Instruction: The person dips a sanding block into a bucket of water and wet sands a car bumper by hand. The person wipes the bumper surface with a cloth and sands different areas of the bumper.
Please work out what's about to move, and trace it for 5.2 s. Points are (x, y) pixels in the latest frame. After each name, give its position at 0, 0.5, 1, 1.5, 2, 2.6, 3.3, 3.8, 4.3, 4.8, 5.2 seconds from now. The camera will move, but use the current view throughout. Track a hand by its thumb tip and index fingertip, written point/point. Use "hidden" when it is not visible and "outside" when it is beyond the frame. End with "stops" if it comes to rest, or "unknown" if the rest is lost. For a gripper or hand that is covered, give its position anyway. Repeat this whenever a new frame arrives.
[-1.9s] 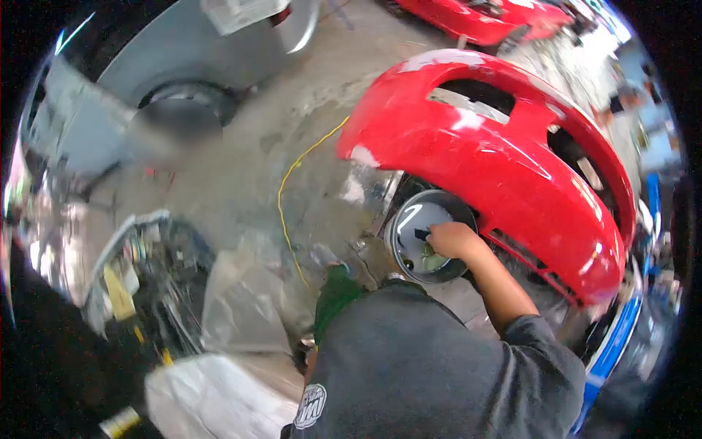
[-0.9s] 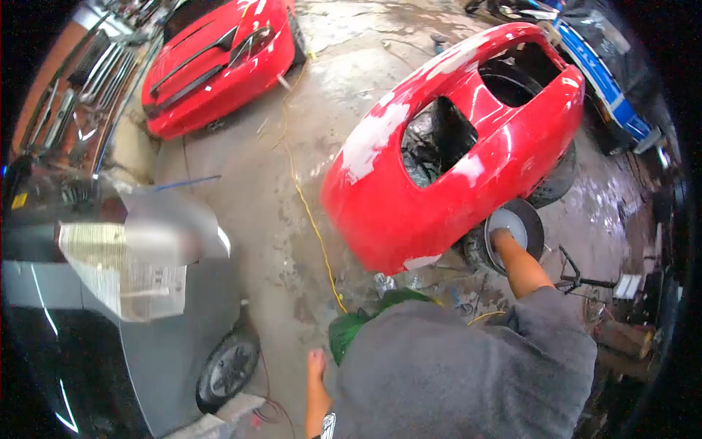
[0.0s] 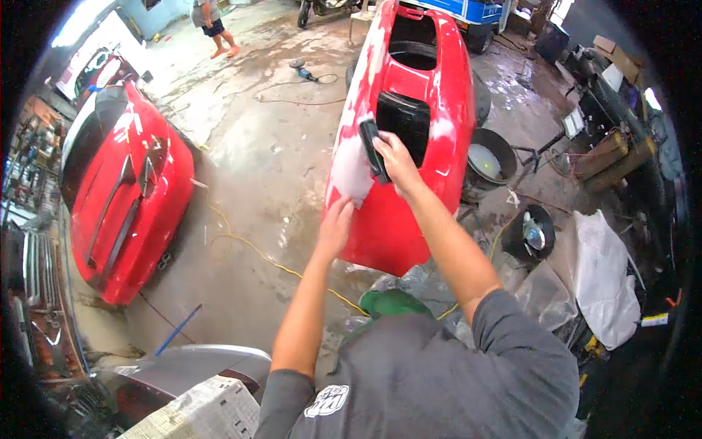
black sanding block: (374, 150) (374, 147) (388, 146) (376, 127) (385, 88) (375, 119) (384, 81) (382, 90) (381, 104) (381, 107) (375, 153)
left hand: (348, 206)/(349, 199) (369, 151)/(371, 151) (353, 129)/(353, 128) (361, 99)/(358, 95) (360, 101)/(359, 97) (358, 102)/(358, 99) (362, 93)/(361, 95) (364, 86)/(365, 87) stops
right hand: (375, 139)/(371, 136) (393, 140)/(394, 134) (385, 141)/(391, 145) (372, 127)/(383, 132) (380, 90)/(389, 99) (371, 121)/(383, 125) (380, 84)/(390, 91) (378, 95)/(388, 102) (377, 105)/(387, 111) (375, 109)/(385, 116) (371, 153)/(382, 155)

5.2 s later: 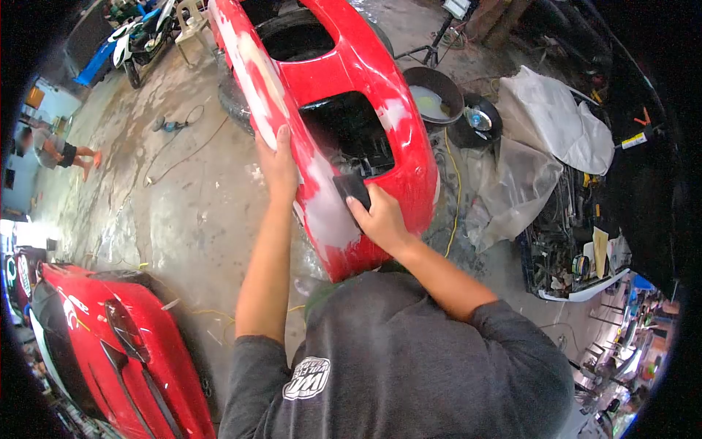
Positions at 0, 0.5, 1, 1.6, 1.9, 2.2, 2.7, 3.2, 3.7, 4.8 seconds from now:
black sanding block: (353, 194) (338, 159) (326, 133) (348, 176) (329, 141) (319, 124) (429, 163) (416, 100) (422, 103) (327, 160)
left hand: (282, 127)/(269, 121) (286, 130)/(267, 125) (283, 133)/(269, 128) (285, 132)/(275, 125) (285, 135)/(274, 128) (284, 134)/(272, 127) (320, 151)/(269, 140) (350, 214)/(296, 202) (315, 166)/(267, 153) (286, 149)/(269, 142)
right hand: (351, 199)/(359, 190) (338, 168)/(350, 163) (329, 148)/(342, 145) (341, 168)/(351, 168) (327, 146)/(338, 146) (319, 131)/(331, 134) (425, 168)/(432, 169) (426, 104)/(425, 102) (433, 107)/(431, 104) (320, 164)/(335, 158)

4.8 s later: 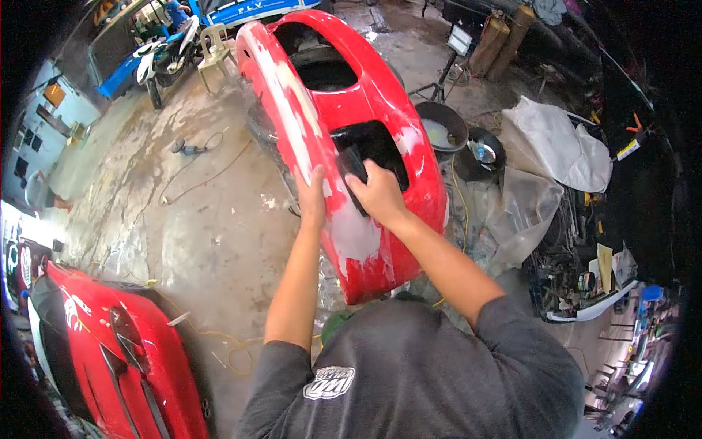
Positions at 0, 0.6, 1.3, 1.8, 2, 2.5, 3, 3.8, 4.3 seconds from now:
black sanding block: (353, 173) (348, 160) (353, 160) (372, 199) (359, 163) (358, 160) (353, 163) (342, 138) (353, 154)
left hand: (317, 165)/(299, 160) (318, 168)/(298, 164) (318, 171)/(306, 162) (314, 170)/(310, 164) (319, 170)/(314, 163) (327, 174)/(299, 164) stops
right hand: (348, 176)/(360, 173) (343, 164)/(353, 161) (352, 167)/(364, 167) (370, 200)/(380, 198) (360, 173)/(371, 171) (360, 174)/(369, 171) (352, 170)/(361, 168) (343, 148)/(353, 148) (356, 171)/(366, 165)

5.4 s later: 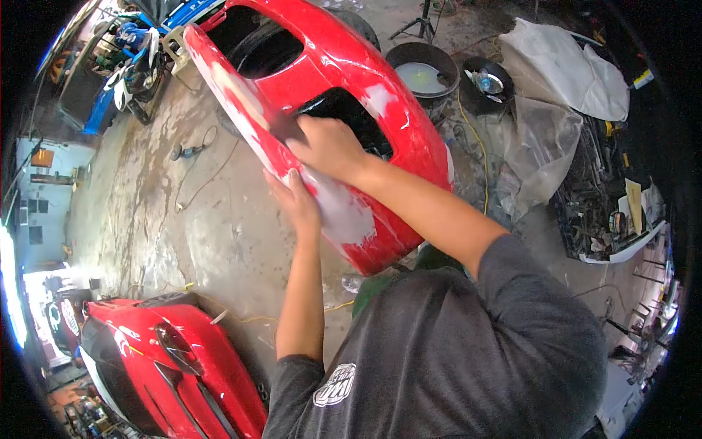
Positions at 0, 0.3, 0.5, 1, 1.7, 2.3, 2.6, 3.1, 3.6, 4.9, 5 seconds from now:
black sanding block: (287, 130) (314, 168) (270, 116) (415, 206) (513, 168) (422, 58) (421, 63) (419, 72) (352, 80) (364, 104) (368, 101)
left hand: (293, 172)/(267, 167) (289, 173)/(265, 167) (288, 172)/(266, 165) (291, 138)/(254, 146) (356, 221)/(313, 228) (458, 117)/(458, 99) (427, 94)/(424, 95) (403, 61)/(396, 53) (330, 181)/(295, 207) (328, 204)/(307, 221) (338, 213)/(316, 232)
right hand: (291, 144)/(306, 134) (317, 179)/(326, 169) (277, 131)/(292, 123) (415, 214)/(421, 205) (526, 144)/(501, 155) (426, 57)/(428, 52) (419, 93)/(419, 91) (422, 72)/(416, 71) (363, 85)/(331, 80) (339, 84)/(337, 110) (342, 80)/(337, 107)

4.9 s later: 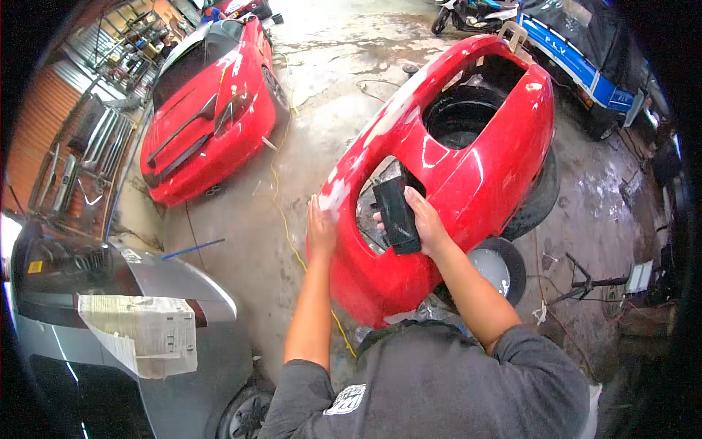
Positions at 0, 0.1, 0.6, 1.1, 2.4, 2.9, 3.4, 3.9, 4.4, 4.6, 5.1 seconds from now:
black sanding block: (397, 216) (399, 218) (489, 285) hidden (344, 260) (332, 222) (331, 222) (343, 208) (321, 226) (341, 219) (319, 229)
left hand: (327, 208)/(316, 195) (324, 218)/(311, 204) (340, 240)/(316, 227) (366, 238)/(343, 210) (328, 263)/(343, 255) (335, 190)/(351, 185) (331, 201)/(344, 182) (333, 204)/(345, 181) (330, 213)/(342, 184) stops
right hand: (408, 189)/(387, 194) (411, 191)/(389, 194) (482, 278)/(479, 282) (454, 281)/(459, 282) (338, 259)/(347, 257) (325, 221)/(338, 228) (324, 222)/(332, 231) (330, 212)/(339, 221) (317, 223)/(325, 234) (330, 220)/(337, 232) (316, 225)/(323, 235)

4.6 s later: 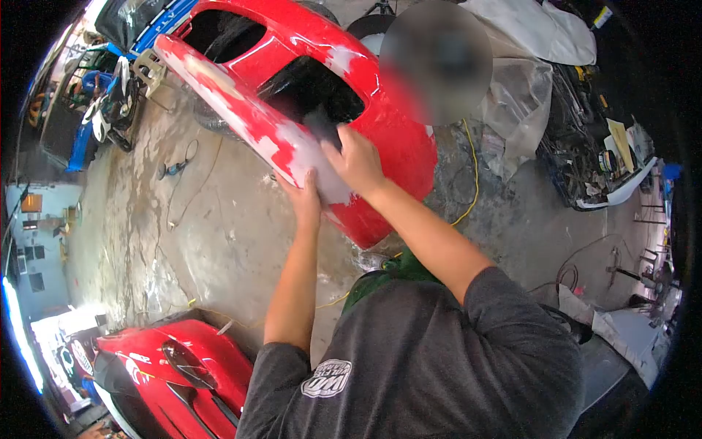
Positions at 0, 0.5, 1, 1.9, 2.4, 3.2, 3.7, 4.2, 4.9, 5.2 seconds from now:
black sanding block: (324, 130) (334, 161) (329, 148) (297, 138) (355, 194) (311, 130) (301, 122) (323, 140) (312, 120) (327, 133)
left hand: (311, 167)/(277, 163) (312, 169)/(279, 164) (311, 169)/(279, 164) (310, 172)/(283, 163) (295, 141)/(245, 146) (262, 97)/(219, 102) (257, 100)/(222, 104) (257, 98)/(217, 107) stops
right hand: (325, 144)/(339, 139) (330, 165)/(343, 159) (328, 158)/(336, 148) (305, 151)/(311, 137) (363, 205)/(366, 191) (318, 146)/(325, 135) (310, 138)/(319, 127) (324, 149)/(335, 140) (324, 138)/(333, 132) (330, 144)/(340, 138)

